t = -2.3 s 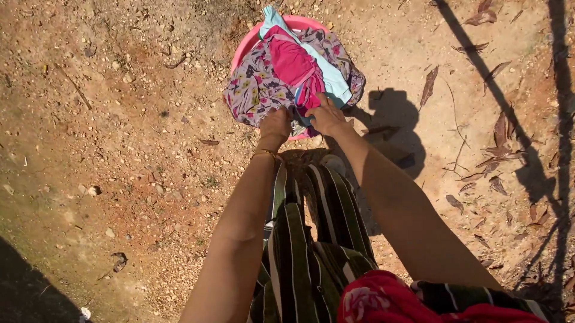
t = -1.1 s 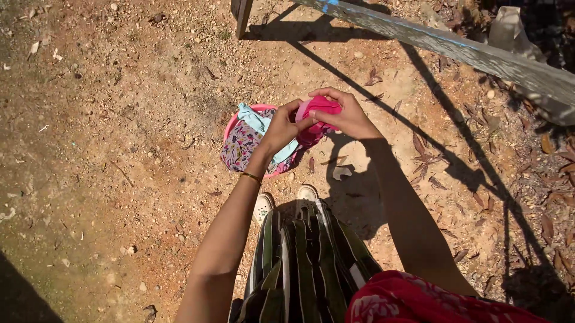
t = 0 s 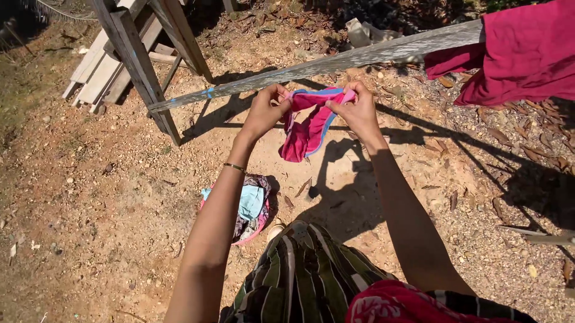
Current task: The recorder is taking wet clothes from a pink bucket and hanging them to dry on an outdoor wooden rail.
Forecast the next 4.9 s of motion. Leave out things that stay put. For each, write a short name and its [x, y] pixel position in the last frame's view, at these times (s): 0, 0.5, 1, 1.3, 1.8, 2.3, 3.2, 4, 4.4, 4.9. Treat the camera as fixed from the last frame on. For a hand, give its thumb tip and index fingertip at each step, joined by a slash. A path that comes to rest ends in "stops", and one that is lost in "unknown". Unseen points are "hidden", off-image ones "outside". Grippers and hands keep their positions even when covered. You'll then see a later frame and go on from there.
pink underwear with blue trim: [307, 121] [329, 120] [356, 114] [396, 112] [482, 65] [444, 58] [414, 62] [410, 61] [330, 118] [330, 118]
left hand: [290, 99]/[287, 97] [311, 67]/[309, 67] [356, 101]/[344, 88] [344, 141]/[339, 131] [377, 72]/[379, 69] [364, 59]/[364, 60] [333, 64]/[338, 60] [318, 77]/[320, 63] [236, 146]/[237, 138] [197, 244]/[194, 237]
right hand: [333, 100]/[341, 92] [374, 120]/[380, 104] [368, 86]/[368, 79] [429, 78]/[421, 72] [565, 7]/outside [456, 21]/outside [459, 36]/[464, 42] [417, 37]/[420, 27] [287, 115]/[283, 113] [230, 206]/[230, 205]

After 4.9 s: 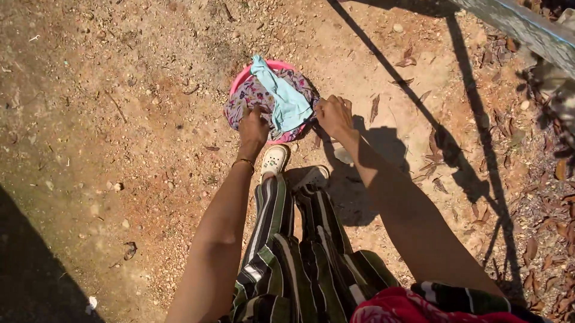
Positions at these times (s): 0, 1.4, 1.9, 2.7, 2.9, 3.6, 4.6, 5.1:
small light blue shirt: [283, 99] [267, 95] [302, 109] [415, 93] [447, 73] [451, 51] [435, 68] [434, 80]
left hand: [262, 120]/[264, 110] [251, 83]/[265, 90] [302, 94]/[302, 80] [424, 94]/[426, 64] [437, 89]/[434, 55] outside [410, 18]/[411, 6] [413, 20]/[413, 15]
right hand: [318, 110]/[318, 109] [266, 99]/[265, 86] [316, 125]/[320, 109] [495, 89]/[504, 63] [518, 85]/[547, 64] [534, 95]/[573, 84] [519, 105]/[519, 118] [541, 125]/[537, 131]

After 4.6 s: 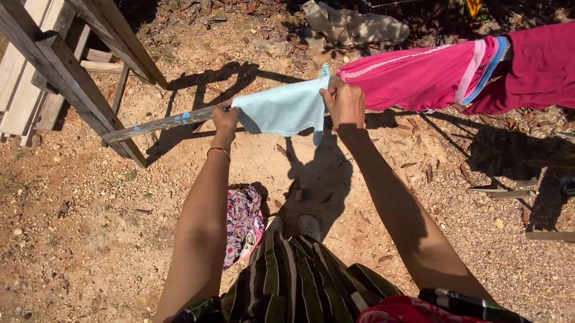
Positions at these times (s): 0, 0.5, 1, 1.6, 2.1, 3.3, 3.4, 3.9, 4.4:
small light blue shirt: [283, 108] [293, 120] [227, 149] stops
lilac floral dress: [243, 223] [243, 223] [243, 223] [243, 223] [243, 223] [153, 246] [150, 247] [123, 269] outside
left hand: [237, 107]/[231, 101] [238, 107]/[235, 105] [235, 147]/[233, 140] [199, 260]/[194, 257] [198, 277]/[193, 275] [191, 250]/[182, 262] [194, 252]/[181, 263] [198, 251]/[168, 262] [111, 258]/[125, 238]
right hand: [323, 90]/[332, 94] [343, 87]/[345, 90] [310, 120]/[315, 117] [241, 204]/[244, 204] [197, 228]/[200, 226] [197, 223]/[183, 225] [196, 223]/[184, 224] [162, 221]/[155, 222] [98, 237]/[96, 232]

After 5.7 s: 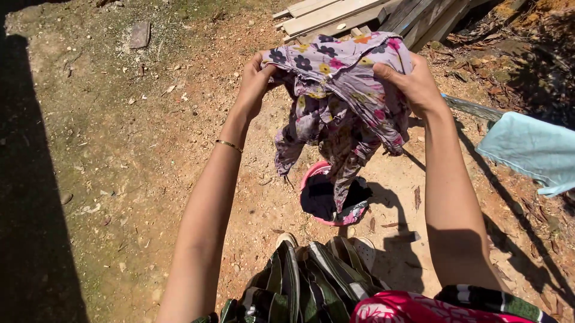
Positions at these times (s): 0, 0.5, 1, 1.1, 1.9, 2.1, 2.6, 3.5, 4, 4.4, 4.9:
lilac floral dress: [337, 103] [324, 83] [317, 84] [317, 77] outside outside outside outside [336, 2] [360, 23] outside
left hand: [277, 66]/[280, 59] [311, 6]/[311, 1] [322, 52]/[331, 5] [322, 42]/[327, 35] outside outside outside outside outside outside outside
right hand: [374, 68]/[378, 65] [323, 60]/[338, 17] [346, 16]/[346, 19] [352, 6]/[349, 13] [419, 7]/outside outside [487, 7]/outside outside outside outside outside

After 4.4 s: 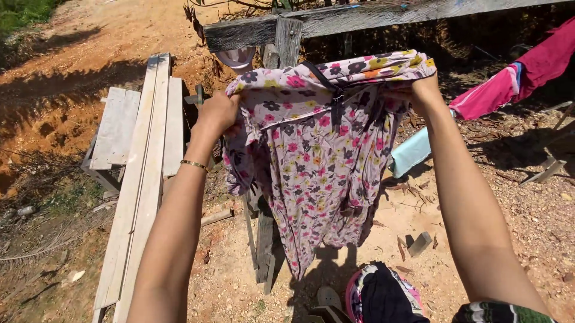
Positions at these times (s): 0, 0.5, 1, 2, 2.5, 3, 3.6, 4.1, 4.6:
lilac floral dress: [319, 157] [337, 119] [320, 108] [319, 139] [314, 137] [312, 138] [317, 118] stops
left hand: [236, 95]/[221, 99] outside unknown
right hand: [407, 62]/[394, 62] [431, 4]/outside outside [325, 47]/[322, 40] [358, 52]/[350, 38] [332, 40]/[343, 25] [362, 77]/[375, 72] [355, 122]/[357, 120] [349, 125]/[349, 114]

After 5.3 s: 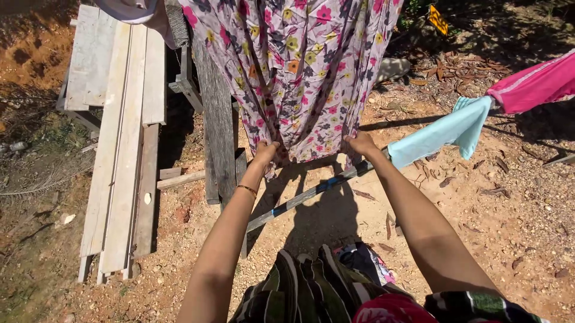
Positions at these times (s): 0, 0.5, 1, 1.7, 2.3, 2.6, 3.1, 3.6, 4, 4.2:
lilac floral dress: [296, 72] [268, 82] [269, 111] stops
dark navy shorts: [358, 263] [358, 263] [358, 263] [358, 263] [358, 263] [358, 263] [339, 226] [362, 219] [416, 260] [466, 305]
left hand: [279, 142]/[270, 140] [268, 164]/[268, 157] [274, 196]/[277, 194] [303, 222]/[306, 218] [320, 254]/[322, 252] [331, 262]/[326, 252] [343, 284]/[328, 257] [351, 261]/[325, 230] [359, 231]/[338, 206] [372, 218]/[359, 205]
right hand: [343, 137]/[351, 138] [327, 178]/[329, 172] [331, 209]/[329, 204] [369, 209]/[368, 215] [354, 234]/[353, 237] [352, 251]/[348, 242] [348, 258]/[346, 252] [344, 235]/[345, 232] [373, 212]/[367, 205] [409, 200]/[397, 186]

